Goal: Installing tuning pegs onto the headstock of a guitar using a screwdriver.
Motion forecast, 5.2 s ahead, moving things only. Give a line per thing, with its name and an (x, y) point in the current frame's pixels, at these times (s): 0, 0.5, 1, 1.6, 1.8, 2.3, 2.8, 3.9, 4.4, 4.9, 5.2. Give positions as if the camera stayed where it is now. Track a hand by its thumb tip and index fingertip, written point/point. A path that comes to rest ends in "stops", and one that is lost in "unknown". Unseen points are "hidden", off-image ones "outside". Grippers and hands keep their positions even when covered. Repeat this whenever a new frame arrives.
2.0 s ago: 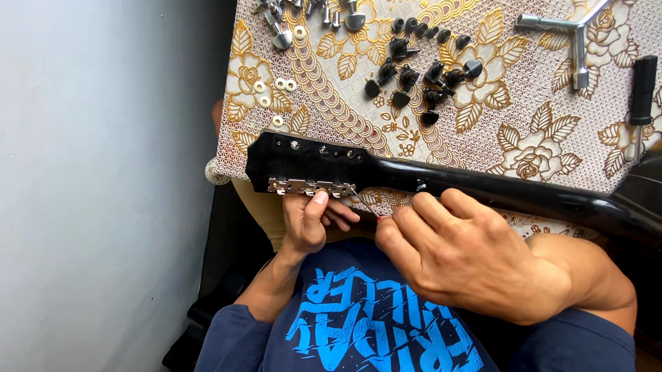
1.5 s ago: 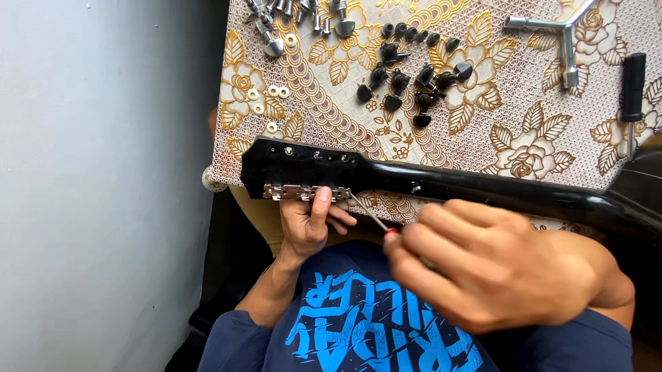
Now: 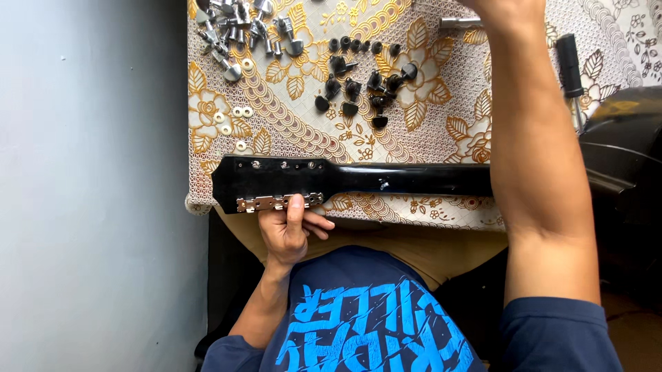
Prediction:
small screwdriver with red collar: hidden hidden hidden (331, 284) (332, 291) (333, 244) (342, 245) (336, 238) (333, 237) (314, 244) (313, 234)
tiny metal screw: hidden hidden hidden hidden hidden (316, 254) (319, 251) (320, 246) (317, 237) (306, 232) (308, 215)
left hand: (297, 197)/(328, 224) (296, 196)/(328, 223) (296, 204)/(323, 230) (320, 231)/(323, 224) (321, 235)/(325, 229) (314, 253)/(311, 252) (315, 249)/(313, 247) (318, 245)/(314, 244) (314, 239)/(314, 237) (307, 235)/(313, 236) (304, 223)/(314, 219)

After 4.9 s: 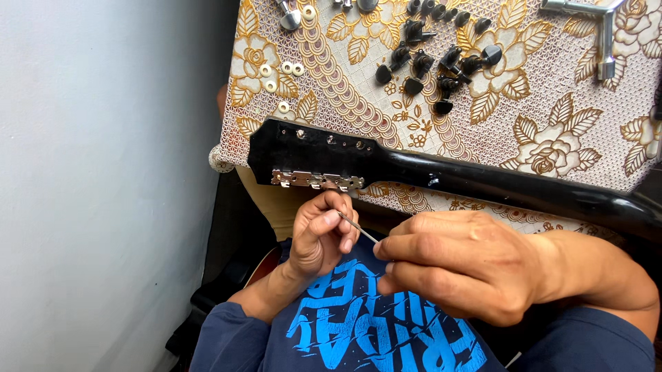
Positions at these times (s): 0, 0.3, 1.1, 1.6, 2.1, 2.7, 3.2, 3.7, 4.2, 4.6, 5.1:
small screwdriver with red collar: (368, 237) (367, 225) (354, 206) (351, 202) (344, 192) (353, 210) (353, 200) (361, 210) (359, 211) stops
tiny metal screw: (340, 214) (342, 195) (329, 177) (329, 178) (327, 176) (326, 180) (334, 181) stops
left hand: (341, 218)/(346, 219) (336, 202)/(348, 200) (305, 220)/(347, 182) (299, 220)/(351, 184) (327, 201)/(329, 188) (336, 181)/(343, 190) (341, 184)/(346, 202) (342, 185)/(346, 191) (340, 186)/(344, 190) (341, 185)/(344, 192) (342, 184)/(347, 195)
right hand: (397, 293)/(391, 271) (381, 283)/(383, 263) (367, 259)/(369, 239) (359, 250)/(364, 233) (377, 245)/(355, 221) (358, 250)/(366, 239) (323, 266)/(389, 229) (344, 240)/(408, 232) (361, 220)/(336, 181) (370, 236)/(368, 229) (362, 231)/(387, 225)

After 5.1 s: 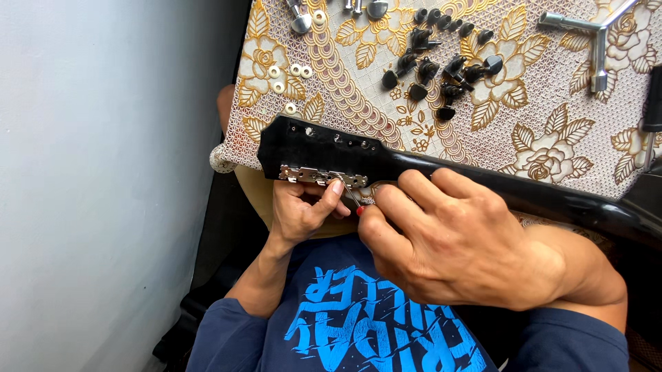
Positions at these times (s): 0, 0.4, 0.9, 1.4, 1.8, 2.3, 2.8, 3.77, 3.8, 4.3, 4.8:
small screwdriver with red collar: (360, 209) (352, 191) (362, 194) (361, 196) (362, 201) (366, 204) (367, 198) (368, 205) stops
right hand: (367, 226)/(391, 221) (366, 219)/(375, 200) (378, 216)/(390, 221) (377, 225)/(390, 226) (378, 233)/(378, 223) (378, 229)/(382, 224) (385, 221)/(391, 218) (378, 227)/(384, 223) (379, 227)/(384, 223) (372, 221)/(381, 227) (363, 221)/(381, 229)

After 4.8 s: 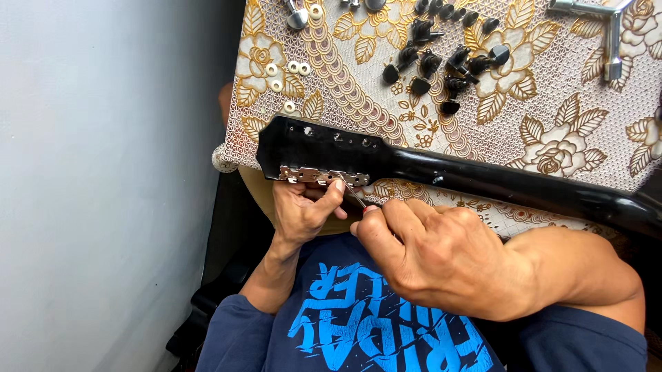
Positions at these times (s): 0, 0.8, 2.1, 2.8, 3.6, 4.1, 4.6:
small screwdriver with red collar: (366, 208) (543, 190) hidden hidden hidden hidden hidden
left hand: (343, 181)/(342, 188) (343, 182)/(345, 185) (336, 174)/(350, 185) (340, 180)/(349, 180) (312, 180)/(346, 187) stops
right hand: (363, 222)/(382, 230) (532, 225)/(564, 220) outside unknown

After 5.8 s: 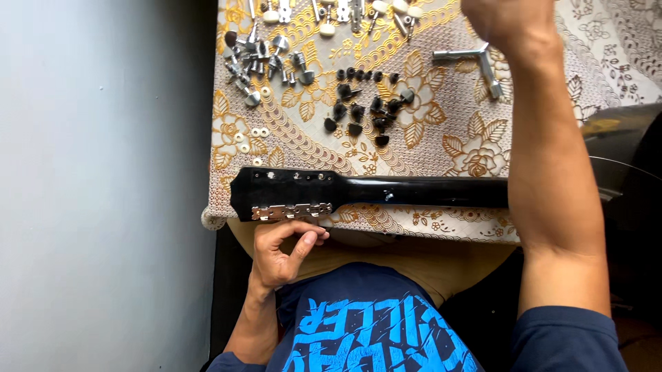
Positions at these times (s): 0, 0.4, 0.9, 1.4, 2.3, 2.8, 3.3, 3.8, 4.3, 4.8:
small screwdriver with red collar: hidden hidden hidden (307, 300) (307, 275) (267, 214) (270, 207) (269, 201) (273, 195) (272, 192)
tuning peg with white knob: (413, 18) (414, 17) (372, 105) (308, 242) (276, 243) (260, 229) stops
left hand: (316, 234)/(324, 233) (312, 229)/(320, 232) (321, 246)/(325, 254) (308, 253)/(316, 236) (276, 243)/(273, 238) (264, 223)/(256, 228) (261, 223)/(255, 227) (264, 217)/(216, 201) (266, 214)/(224, 198) (266, 215)/(222, 198)

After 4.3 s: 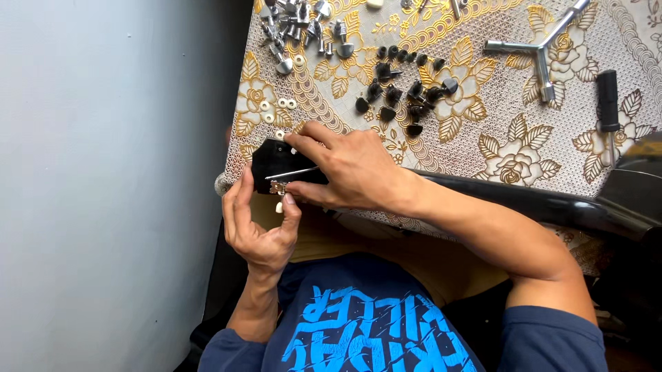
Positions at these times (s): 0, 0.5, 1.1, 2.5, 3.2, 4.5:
left hand: (287, 191)/(247, 169) (287, 192)/(245, 168) (288, 195)/(250, 165) (252, 219)/(247, 168) (212, 235)/(209, 197) (359, 256)/(364, 254)
right hand: (290, 189)/(286, 138) (290, 182)/(288, 139) (289, 186)/(288, 142) (467, 6)/(480, 10) (461, 12)/(463, 10) (467, 7)/outside

